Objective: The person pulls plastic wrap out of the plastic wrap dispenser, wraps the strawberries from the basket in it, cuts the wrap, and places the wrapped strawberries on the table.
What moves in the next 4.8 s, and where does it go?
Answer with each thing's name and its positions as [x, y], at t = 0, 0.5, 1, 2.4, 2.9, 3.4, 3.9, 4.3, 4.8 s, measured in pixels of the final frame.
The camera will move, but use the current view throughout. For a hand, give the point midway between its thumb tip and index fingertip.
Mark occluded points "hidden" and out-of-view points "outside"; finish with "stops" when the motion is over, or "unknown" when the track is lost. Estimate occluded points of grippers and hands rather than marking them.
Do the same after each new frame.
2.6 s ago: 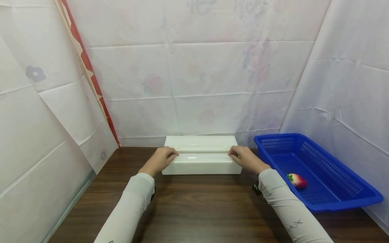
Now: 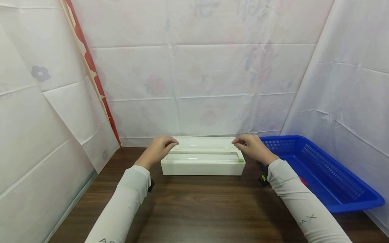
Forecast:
clear plastic wrap sheet: [204, 151] [204, 150] [205, 148] [204, 144] [204, 143] [205, 142] [205, 141] stops
left hand: [172, 145] [171, 143] [170, 140] [169, 133] [169, 130] [168, 128] [167, 126] [167, 124] [166, 122]
right hand: [229, 145] [231, 143] [231, 140] [234, 132] [235, 130] [236, 127] [236, 125] [236, 123] [237, 121]

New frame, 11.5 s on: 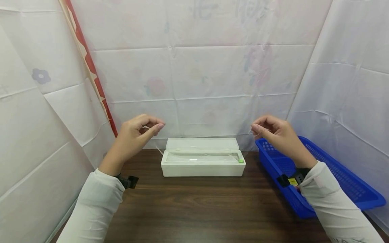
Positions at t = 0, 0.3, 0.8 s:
left hand: [157, 127] [159, 132] [161, 138]
right hand: [249, 128] [248, 132] [248, 138]

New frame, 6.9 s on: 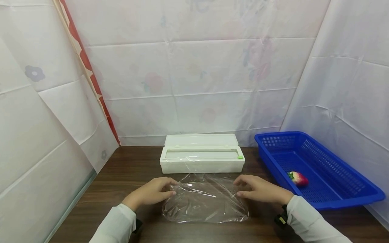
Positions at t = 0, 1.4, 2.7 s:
left hand: [172, 190] [171, 184] [173, 179]
right hand: [231, 191] [228, 184] [237, 169]

